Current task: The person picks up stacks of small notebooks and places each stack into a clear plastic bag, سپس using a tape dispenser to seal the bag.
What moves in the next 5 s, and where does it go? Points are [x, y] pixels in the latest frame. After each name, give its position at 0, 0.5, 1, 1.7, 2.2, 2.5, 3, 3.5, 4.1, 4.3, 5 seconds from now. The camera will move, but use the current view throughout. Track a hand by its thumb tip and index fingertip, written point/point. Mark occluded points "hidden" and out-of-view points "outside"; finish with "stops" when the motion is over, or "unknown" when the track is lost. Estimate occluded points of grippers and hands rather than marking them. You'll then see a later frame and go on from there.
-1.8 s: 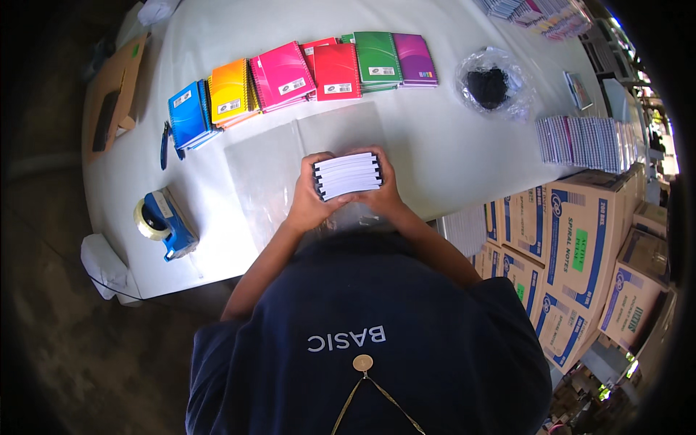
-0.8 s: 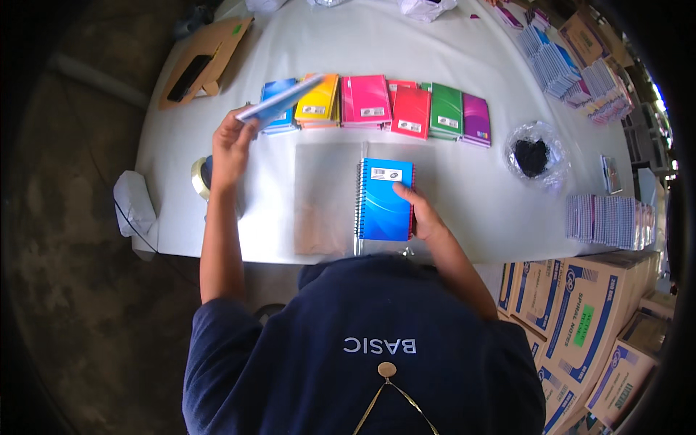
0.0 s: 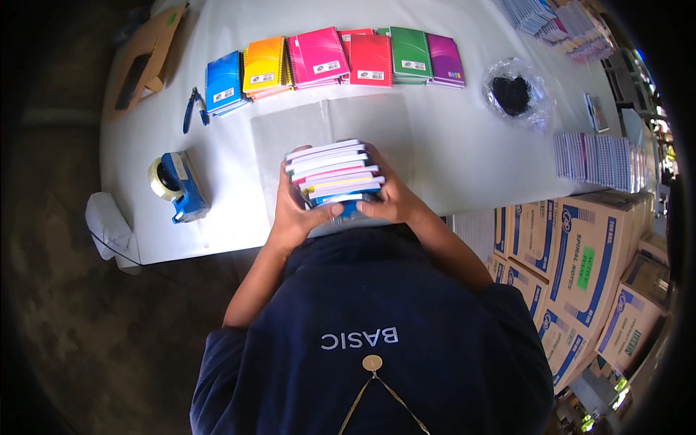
stack of small spiral notebooks: [334, 176] [343, 180] [325, 147] [327, 157] stops
left hand: [343, 208]/[310, 152] [354, 198]/[332, 164] [334, 174]/[312, 160] [303, 159]/[291, 142] [278, 173]/[259, 163] [279, 163]/[263, 162] [261, 164]/[253, 164] [264, 163]/[263, 166] [261, 156]/[255, 157] [258, 159]/[255, 163] [290, 184]/[287, 191]
right hand: [356, 201]/[348, 146] [344, 202]/[351, 152] [333, 169]/[350, 146] [350, 149]/[356, 137] [390, 156]/[395, 147] [394, 152]/[399, 148] [405, 145]/[404, 141] [392, 143]/[388, 140] [381, 141]/[371, 135] [380, 143]/[370, 137] [376, 162]/[380, 158]

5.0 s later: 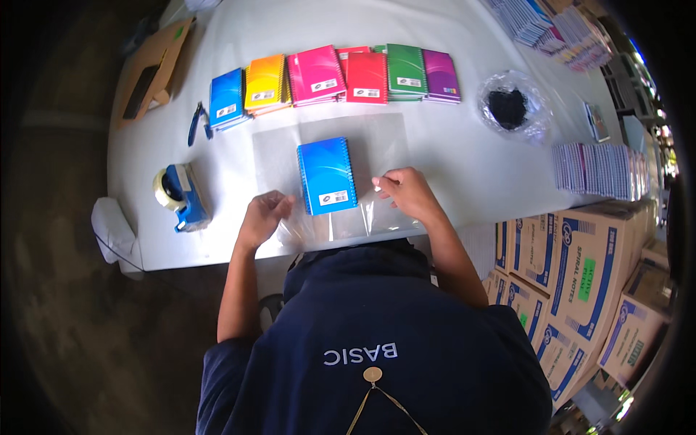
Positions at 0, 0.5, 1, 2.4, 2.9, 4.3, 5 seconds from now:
left hand: [290, 199]/[286, 205] [336, 202]/[329, 176] [300, 98]/[291, 93] [184, 238]/[188, 238] [161, 208]/[167, 213] [325, 174]/[302, 181] [310, 145]/[272, 131]
right hand: [373, 178]/[377, 175] [333, 191]/[337, 193] [330, 192]/[341, 193] [335, 193]/[324, 150] [331, 196]/[318, 152] [331, 194]/[320, 152] [334, 171]/[352, 125]

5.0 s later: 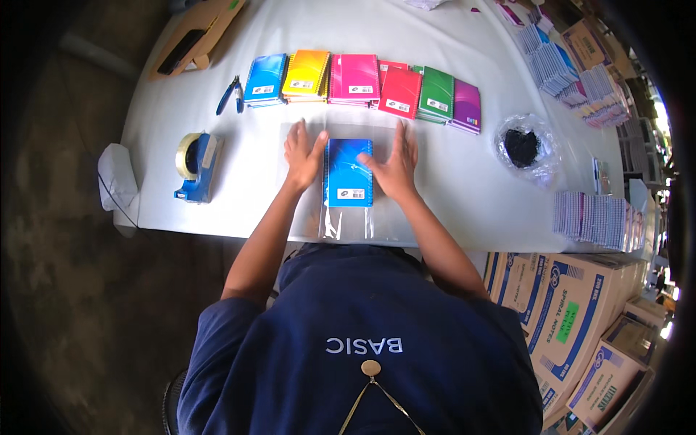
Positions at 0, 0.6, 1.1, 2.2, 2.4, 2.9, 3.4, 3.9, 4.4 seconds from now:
stack of small spiral notebooks: [349, 172] [355, 147] [356, 152] [349, 154] [348, 154] [351, 153] [331, 153] [333, 155] [332, 149]
clear plastic wrapping sheet: [349, 179] [356, 154] [353, 160] [347, 161] [346, 160] [351, 155] [326, 155] [335, 154] [332, 149]
left hand: [337, 141]/[303, 119] [357, 168]/[350, 144] [360, 130]/[350, 108] [198, 186]/[207, 184] [199, 212]/[203, 215] [355, 160]/[352, 185] [357, 183]/[349, 173] [264, 134]/[275, 108] [337, 168]/[321, 149]
right hand: [353, 170]/[380, 132] [365, 142]/[379, 120] [356, 166]/[349, 146] [364, 160]/[368, 137] [361, 161]/[364, 139] [359, 167]/[360, 144] [350, 157]/[361, 97] [371, 146]/[369, 110] [343, 135]/[344, 118]

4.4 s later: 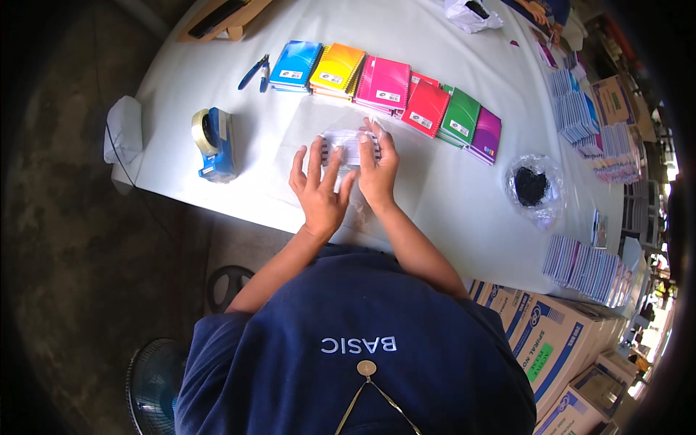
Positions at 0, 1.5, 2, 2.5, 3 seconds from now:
left hand: [349, 169]/[337, 147] [209, 154]/[210, 159] [196, 182]/[202, 185] [195, 142]/[208, 153] [343, 165]/[332, 185]
right hand: [361, 138]/[366, 121] [354, 159]/[356, 141] unknown

